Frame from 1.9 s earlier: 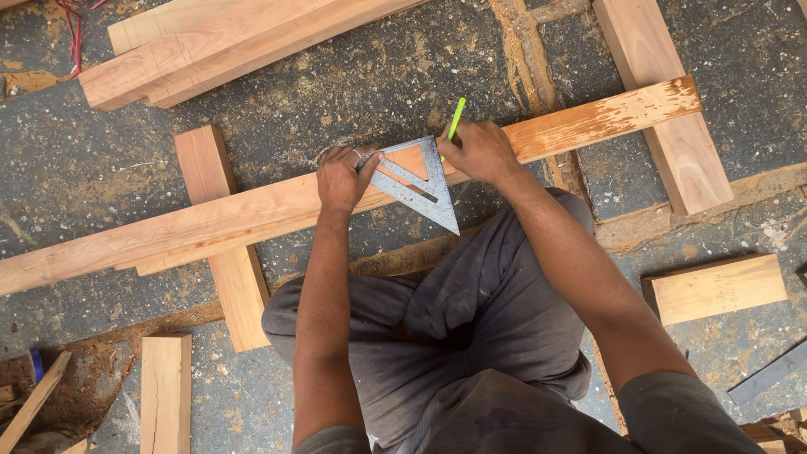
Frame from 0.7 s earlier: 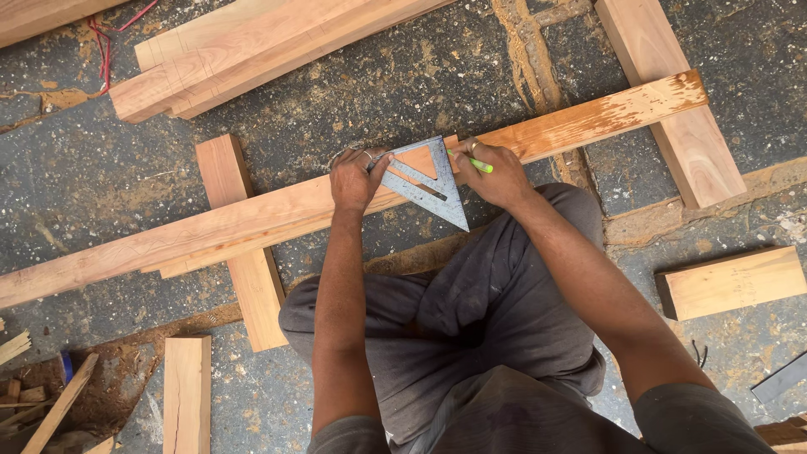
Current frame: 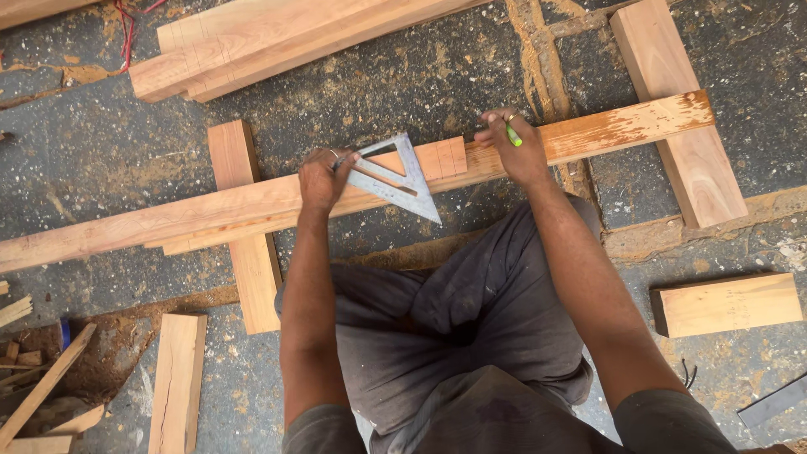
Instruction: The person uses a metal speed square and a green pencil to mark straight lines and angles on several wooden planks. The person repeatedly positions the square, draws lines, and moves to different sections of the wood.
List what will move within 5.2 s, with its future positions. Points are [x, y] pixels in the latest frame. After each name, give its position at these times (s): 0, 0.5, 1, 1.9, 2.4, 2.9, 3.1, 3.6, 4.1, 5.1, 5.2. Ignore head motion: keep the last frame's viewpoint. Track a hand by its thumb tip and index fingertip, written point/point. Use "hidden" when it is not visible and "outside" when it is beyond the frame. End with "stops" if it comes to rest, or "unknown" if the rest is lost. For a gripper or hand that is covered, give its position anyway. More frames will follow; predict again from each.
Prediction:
metal speed square: [396, 177] [352, 295] [360, 289] [410, 178] [409, 192] [406, 197] [406, 196] [408, 195] [409, 194] [418, 190] [426, 188]
green pencil: [511, 132] [485, 112] [461, 139] [491, 131] [460, 132] [470, 156] [468, 160] [464, 166] [460, 167] [516, 146] [513, 135]
long pinkish wooden plank: [233, 207] [233, 207] [236, 227] [271, 227] [264, 215] [291, 206] stops
left hand: [358, 154]/[351, 151] [305, 304]/[304, 305] [315, 306]/[313, 309] [367, 161]/[361, 160] [376, 170]/[370, 167] [375, 171]/[364, 170] [374, 169]/[365, 168] [377, 170]/[368, 168] [377, 168]/[366, 168] [386, 164]/[377, 165] [394, 163]/[384, 165]
right hand: [494, 115]/[485, 118] [461, 124]/[472, 112] [446, 178]/[449, 146] [485, 177]/[484, 144] [456, 179]/[453, 148] [459, 158]/[451, 156] [463, 158]/[447, 149] [456, 162]/[445, 157] [452, 163]/[440, 157] [502, 147]/[495, 143] [498, 137]/[491, 141]

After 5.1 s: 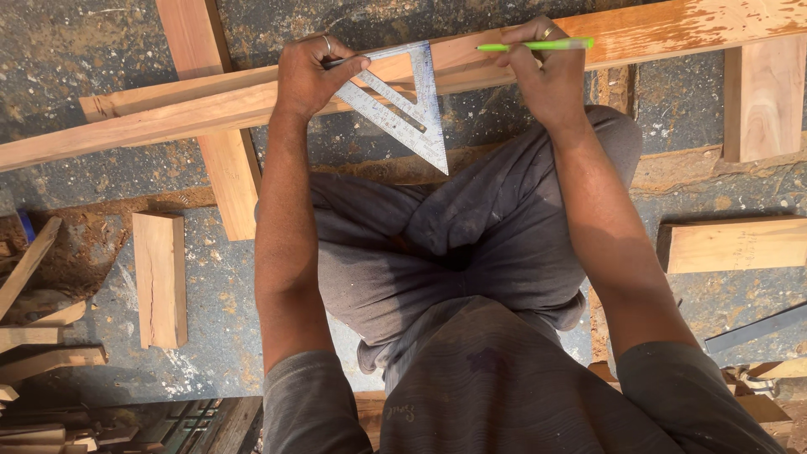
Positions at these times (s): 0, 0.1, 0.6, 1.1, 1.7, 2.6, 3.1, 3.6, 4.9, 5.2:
metal speed square: [403, 97] [414, 94] [427, 93] [429, 94] [431, 93] [344, 144] [341, 231] [331, 222] [261, 80] [266, 76]
green pencil: [535, 45] [532, 28] [510, 35] [504, 35] [533, 36] [336, 74] [618, 14] [414, 69] [303, 68] [304, 57]
long pinkish wooden plank: [252, 105] [252, 105] [252, 105] [252, 105] [252, 105] [203, 169] [390, 99] [419, 92] [444, 45] [444, 45]
left hand: [365, 59]/[353, 60] [375, 58]/[363, 59] [390, 60]/[377, 57] [391, 60]/[377, 60] [391, 59]/[376, 60] [290, 174]/[302, 175] [293, 256]/[300, 257] [286, 252]/[298, 258] [281, 114]/[324, 123] [275, 112]/[318, 120]
right hand: [516, 45]/[507, 39] [512, 30]/[502, 35] [491, 37]/[485, 44] [487, 37]/[483, 43] [508, 30]/[500, 29] [350, 115]/[341, 83] [561, 64]/[575, 33] [418, 131]/[395, 55] [286, 80]/[294, 67] [291, 68]/[298, 60]

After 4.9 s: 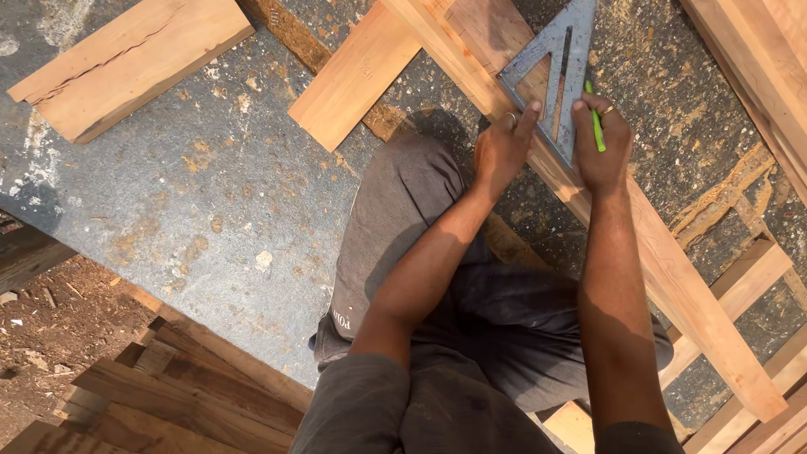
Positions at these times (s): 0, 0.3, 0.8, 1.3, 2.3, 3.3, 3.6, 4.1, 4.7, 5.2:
metal speed square: [556, 69] [556, 71] [564, 73] [565, 77] [564, 82] [562, 98] stops
green pencil: [594, 116] [599, 110] [605, 111] [609, 113] [627, 65] [577, 39] [582, 42] [572, 37] [601, 64] [576, 83]
left hand: [536, 107]/[530, 143] [537, 101]/[533, 138] [545, 104]/[536, 136] [548, 106]/[541, 142] [554, 113]/[545, 148] [553, 117]/[546, 154] [554, 118]/[546, 154] [551, 119]/[542, 158] [559, 131]/[547, 163] [558, 132]/[547, 165]
right hand: [579, 104]/[579, 99] [583, 100]/[581, 96] [588, 102]/[589, 96] [591, 103]/[593, 96] [601, 55]/[588, 53] [560, 48]/[557, 55] [563, 48]/[565, 57] [572, 26]/[575, 42] [568, 53]/[569, 55] [556, 71]/[552, 72]

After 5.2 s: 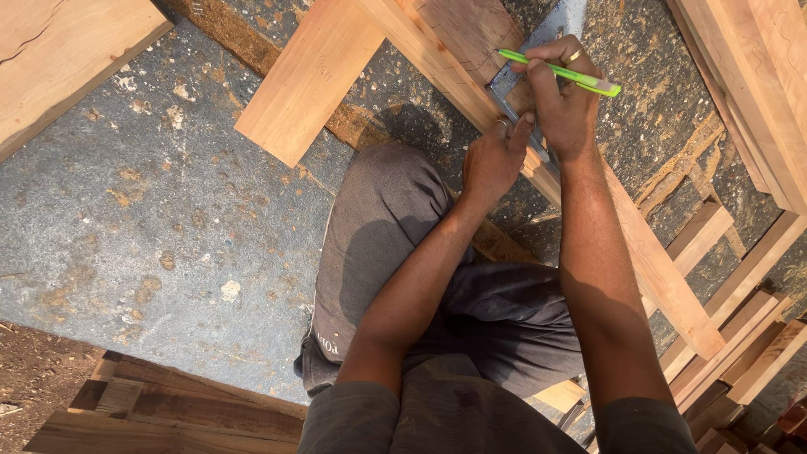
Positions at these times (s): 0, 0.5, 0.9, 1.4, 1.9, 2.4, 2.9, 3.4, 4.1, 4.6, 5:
metal speed square: [530, 76] [528, 77] [534, 65] [530, 63] [529, 67] [515, 73] [507, 76] [512, 83] [506, 80] [510, 82] [515, 53]
green pencil: [559, 72] [560, 71] [597, 73] [589, 73] [589, 71] [564, 51] [542, 29] [542, 28] [538, 39] [543, 38] [577, 142]
left hand: [530, 119]/[516, 150] [529, 118]/[514, 149] [517, 101]/[507, 133] [516, 99]/[508, 132] [517, 98]/[508, 128] [514, 97]/[508, 119] [513, 96]/[506, 118] [515, 98]/[507, 120] [516, 101]/[508, 119] [516, 102]/[510, 122] [501, 87]/[494, 107]
right hand: [536, 57]/[531, 57] [538, 61]/[532, 59] [568, 66]/[586, 48] [559, 70]/[574, 53] [559, 67]/[575, 50] [527, 50]/[521, 42] [510, 43]/[504, 40] [511, 39]/[510, 41] [512, 36]/[518, 39] [503, 52]/[506, 49] [541, 139]/[569, 121]

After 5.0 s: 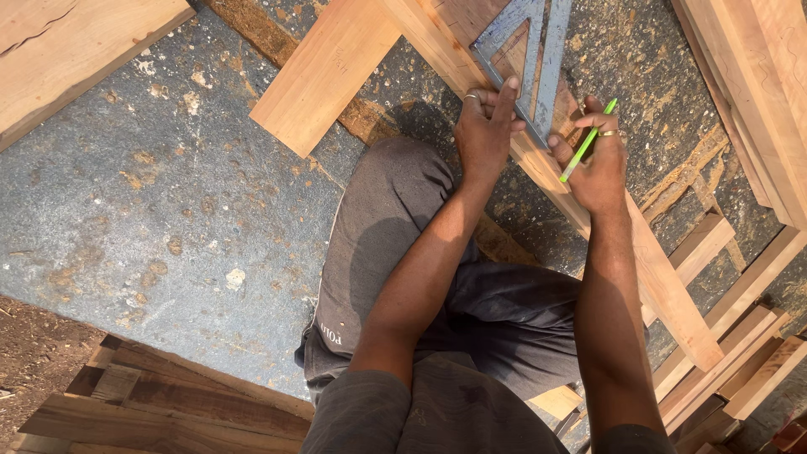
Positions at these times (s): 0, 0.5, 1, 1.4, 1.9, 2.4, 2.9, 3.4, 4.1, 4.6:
metal speed square: [530, 53] [556, 98] [568, 94] [563, 90] [557, 91] [556, 91] [560, 100] [554, 108] [552, 114] [551, 105]
green pencil: [588, 141] [599, 190] [595, 175] [593, 166] [590, 164] [589, 165] [617, 110] [586, 66] [579, 73] [588, 78]
long pinkish wooden plank: [603, 195] [614, 212] [621, 215] [618, 205] [617, 215] stops
left hand: [514, 85]/[506, 106] [538, 125]/[532, 148] [548, 121]/[536, 149] [545, 114]/[532, 143] [541, 114]/[529, 142] [540, 114]/[527, 145] [548, 121]/[531, 150] [550, 121]/[532, 146] [545, 120]/[532, 146] [540, 121]/[526, 147]
right hand: [552, 138]/[580, 121] [566, 200]/[592, 185] [559, 175]/[587, 161] [556, 168]/[581, 158] [554, 167]/[579, 159] [553, 167]/[577, 157] [586, 97]/[579, 88] [547, 74]/[546, 79] [546, 85]/[546, 87] [553, 81]/[552, 80]

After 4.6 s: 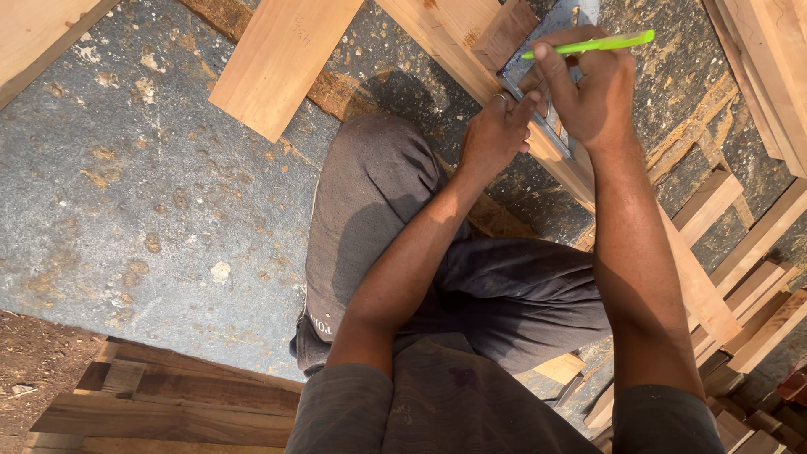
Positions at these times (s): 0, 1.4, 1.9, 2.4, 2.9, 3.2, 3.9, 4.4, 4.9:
metal speed square: [549, 76] [551, 61] [542, 72] [541, 73] [550, 57] [552, 87] [527, 140] [524, 127] [525, 85]
green pencil: [588, 45] [625, 49] [561, 23] [564, 8] [681, 46] [660, 167] [639, 180] [646, 180] [642, 185]
long pinkish wooden plank: [624, 189] [624, 189] [624, 189] [624, 189] [624, 189] [624, 189] [654, 207] [634, 171] [576, 120]
left hand: [536, 96]/[522, 125] [539, 84]/[525, 112] [538, 84]/[525, 112] [528, 90]/[517, 117] [529, 93]/[511, 114] [525, 114]/[508, 131] [497, 159]/[484, 171] [496, 148]/[485, 157] [493, 114]/[477, 125]
right hand: [546, 51]/[546, 49] [580, 44]/[560, 42] [529, 29]/[524, 30] [552, 3]/[548, 7] [635, 25]/[620, 27] [634, 165]/[664, 149] [611, 199]/[642, 163] [615, 182]/[651, 163] [611, 184]/[637, 176]

